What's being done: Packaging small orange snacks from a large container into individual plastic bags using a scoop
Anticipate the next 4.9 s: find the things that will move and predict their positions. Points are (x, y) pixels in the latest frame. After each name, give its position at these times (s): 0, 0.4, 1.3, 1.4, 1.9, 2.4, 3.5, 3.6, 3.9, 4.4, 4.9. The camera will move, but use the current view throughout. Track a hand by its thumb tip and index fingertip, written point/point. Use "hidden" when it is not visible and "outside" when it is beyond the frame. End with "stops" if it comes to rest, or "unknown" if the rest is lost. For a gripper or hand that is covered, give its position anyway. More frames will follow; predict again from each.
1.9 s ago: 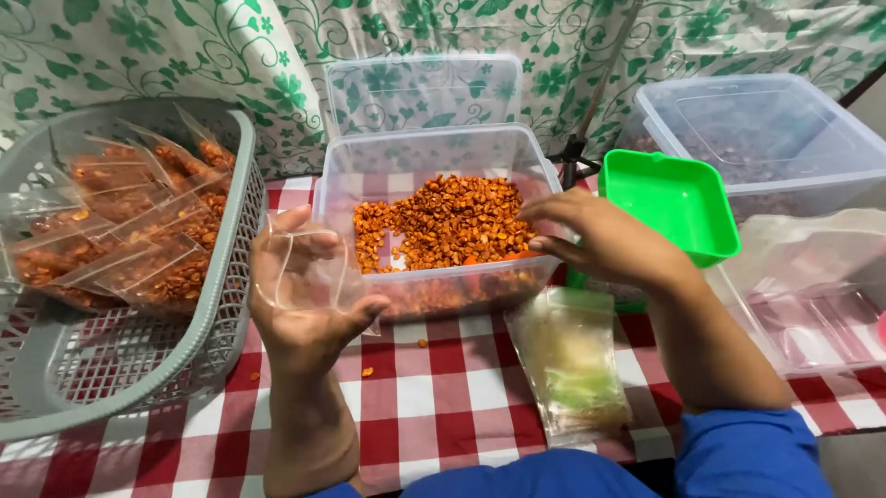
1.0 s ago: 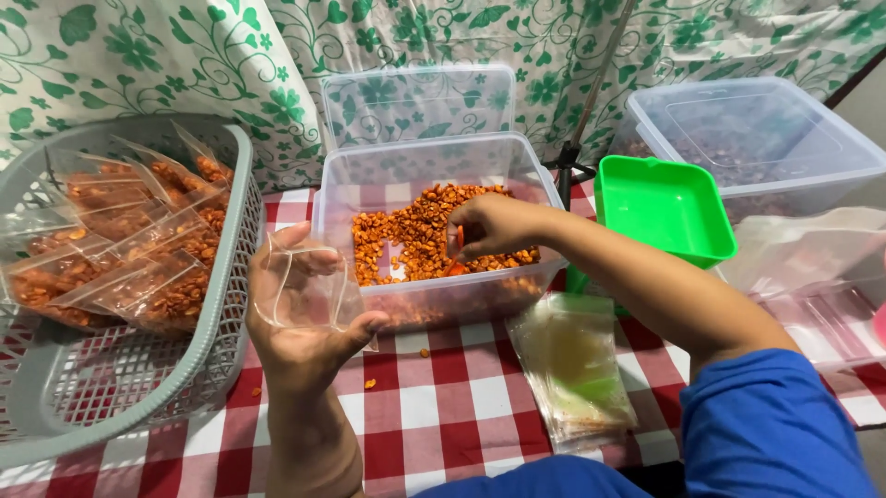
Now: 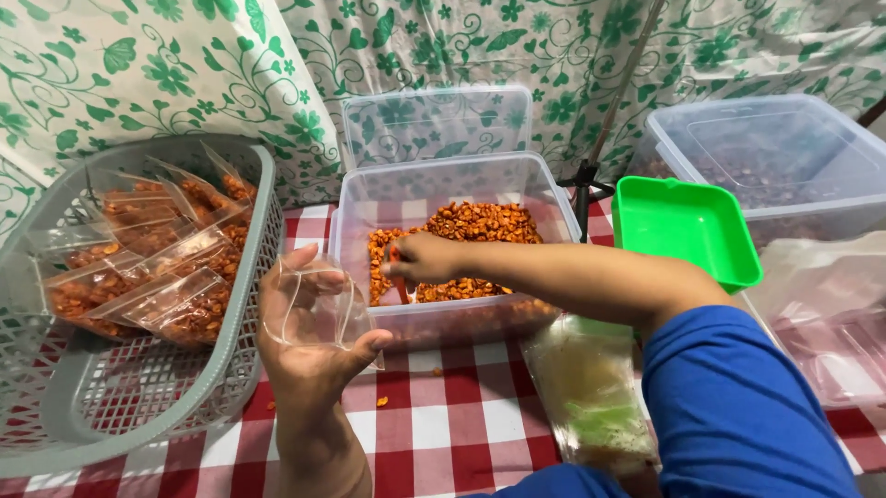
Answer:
orange plastic scoop: (399, 277) (416, 247) (495, 166) (499, 159) (527, 127) (521, 131) (463, 138) (438, 210) (401, 247) (407, 272) (436, 250)
small clear zip bag: (320, 315) (343, 315) (380, 309) (388, 291) (424, 181) (453, 208) (367, 237) (349, 246) stops
left hand: (383, 335)/(313, 253) (403, 338)/(344, 249) (430, 342)/(376, 235) (442, 317)/(393, 216) (477, 188)/(425, 136) (499, 219)/(452, 171) (416, 230)/(360, 184) (399, 238)/(344, 199) (409, 246)/(351, 207) stops
right hand: (379, 272)/(393, 278) (407, 185)/(414, 200) (519, 89)/(519, 100) (525, 84)/(525, 93) (571, 47)/(573, 53) (554, 50)/(554, 55) (468, 127)/(457, 123) (427, 200)/(421, 193) (397, 247)/(404, 244) (390, 278)/(402, 277) (414, 213)/(419, 215)

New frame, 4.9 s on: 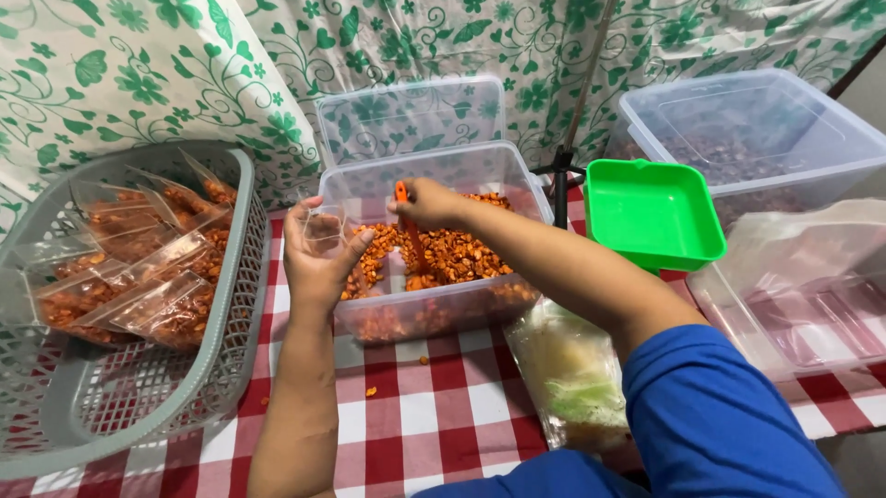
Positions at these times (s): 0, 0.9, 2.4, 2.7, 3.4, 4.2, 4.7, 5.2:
orange plastic scoop: (414, 241) (484, 144) (394, 138) (398, 227) (408, 284) (415, 224) (448, 143) (451, 131)
small clear zip bag: (328, 239) (389, 227) (376, 230) (337, 247) (339, 245) (343, 245) (360, 240) (404, 226)
left hand: (374, 236)/(320, 204) (428, 227)/(388, 189) (416, 223)/(364, 187) (371, 226)/(318, 199) (378, 236)/(326, 204) (380, 237)/(330, 207) (392, 238)/(354, 206) (438, 227)/(400, 192)
right hand: (389, 206)/(394, 207) (487, 71)/(487, 75) (400, 199)/(381, 178) (378, 219)/(383, 221) (375, 284)/(384, 278) (395, 175)/(400, 175) (457, 74)/(455, 76) (454, 39)/(457, 60)

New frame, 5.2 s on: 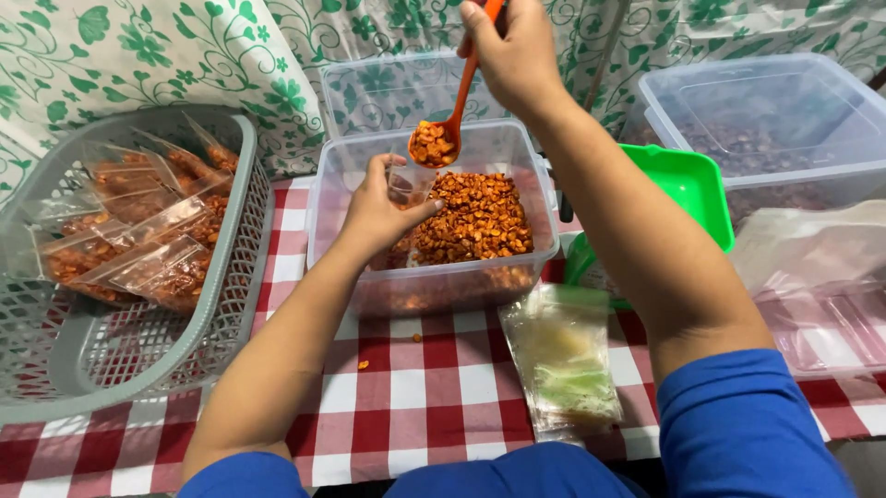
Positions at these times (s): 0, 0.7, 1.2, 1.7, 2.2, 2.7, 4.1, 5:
orange plastic scoop: (457, 104) (377, 164) (380, 210) (417, 251) (421, 224) (441, 147) (389, 104) (400, 250)
small clear zip bag: (406, 201) (365, 186) (351, 221) (351, 220) (352, 220) (357, 219) (349, 217) (343, 222)
left hand: (440, 204)/(404, 166) (382, 182)/(373, 165) (392, 219)/(342, 183) (388, 215)/(340, 182) (389, 218)/(340, 185) (391, 217)/(352, 186) (374, 209)/(324, 172) (377, 217)/(327, 183)
right hand: (465, 5)/(467, 28) (357, 249)/(347, 235) (388, 218)/(390, 218) (387, 247)/(395, 239) (393, 197)/(400, 197) (431, 74)/(434, 82) (384, 119)/(358, 113) (374, 237)/(386, 244)

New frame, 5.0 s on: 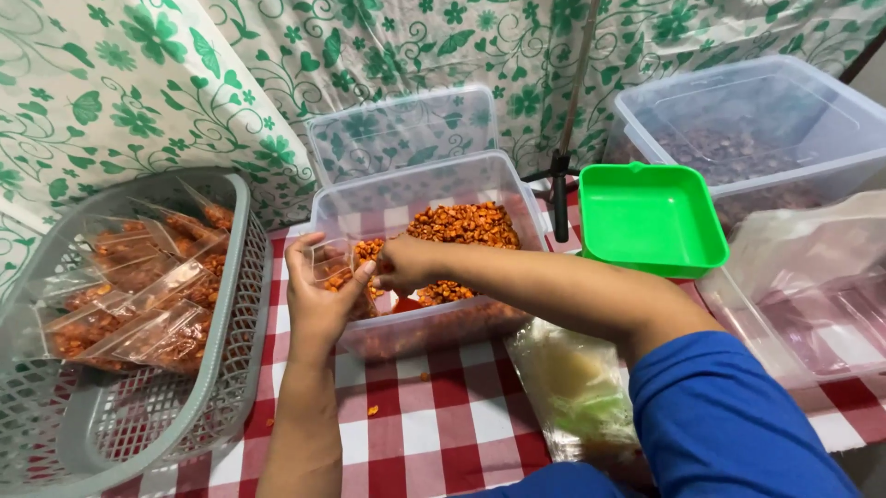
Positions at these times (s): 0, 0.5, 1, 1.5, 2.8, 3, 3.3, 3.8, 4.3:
orange plastic scoop: (400, 292) (407, 276) (410, 254) (411, 251) stops
right hand: (373, 282)/(386, 288) (381, 245)/(398, 245) (387, 202)/(397, 208) (391, 196)/(399, 200) (397, 188)/(403, 194) stops

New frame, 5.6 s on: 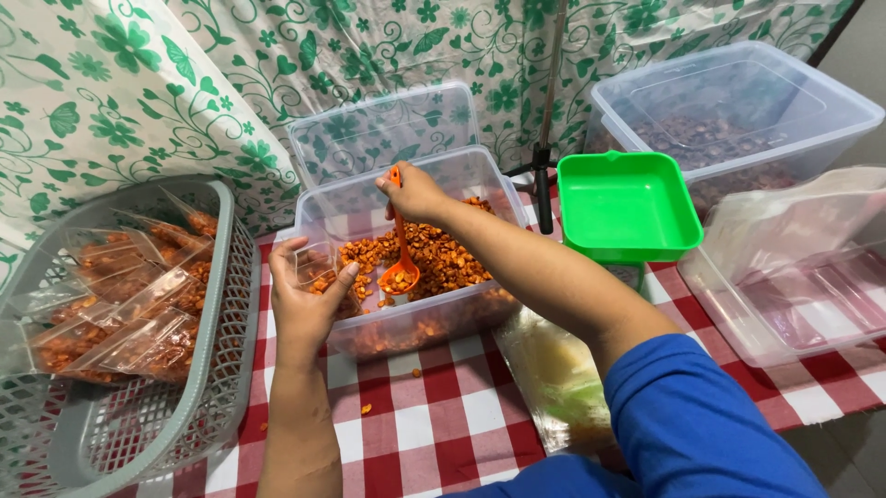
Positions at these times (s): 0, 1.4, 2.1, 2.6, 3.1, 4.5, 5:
orange plastic scoop: (400, 241) (412, 133) (340, 208) (402, 228) (379, 289) (401, 254) (403, 253)
small clear zip bag: (321, 275) (372, 254) (338, 221) (353, 261) (333, 274) stops
left hand: (352, 268)/(300, 241) (410, 238)/(367, 206) (328, 198)/(354, 191) (376, 233)/(313, 203) (364, 267)/(316, 240) stops
right hand: (378, 180)/(385, 186) (430, 41)/(422, 56) (319, 295)/(301, 293) (366, 210)/(357, 200) (358, 276)/(357, 276) (375, 200)/(384, 206) (378, 197)/(387, 203)

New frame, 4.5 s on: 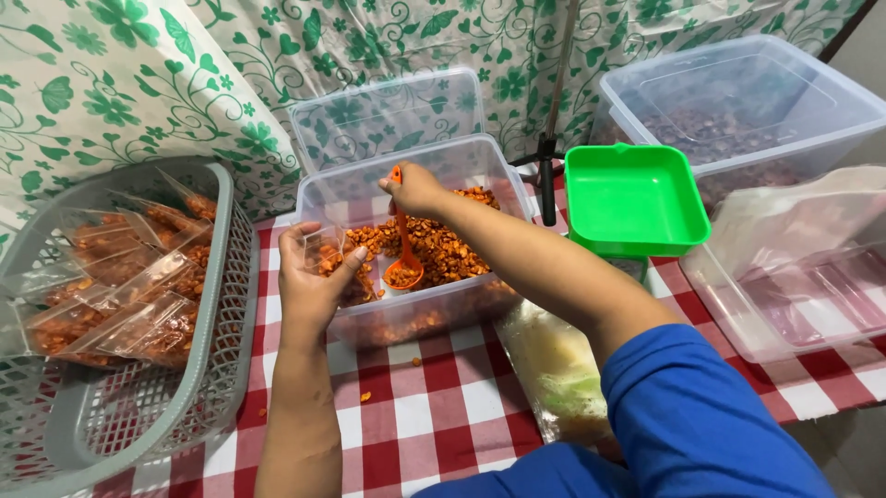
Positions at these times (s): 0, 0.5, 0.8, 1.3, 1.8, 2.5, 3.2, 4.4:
orange plastic scoop: (403, 239) (405, 237) (405, 236) (405, 231) (407, 230) (417, 149) hidden (381, 224)
small clear zip bag: (331, 261) (332, 262) (332, 260) (331, 260) (333, 261) (351, 257) (383, 268) (321, 257)
left hand: (362, 251)/(317, 228) (363, 251)/(317, 227) (363, 251)/(316, 227) (362, 251)/(317, 228) (364, 252)/(318, 228) (383, 253)/(343, 224) (410, 222)/(369, 189) (357, 246)/(304, 223)
right hand: (377, 183)/(386, 190) (380, 180)/(389, 186) (383, 177)/(391, 184) (385, 171)/(392, 178) (386, 170)/(393, 178) (412, 73)/(416, 79) (306, 177)/(288, 164) (366, 181)/(367, 182)

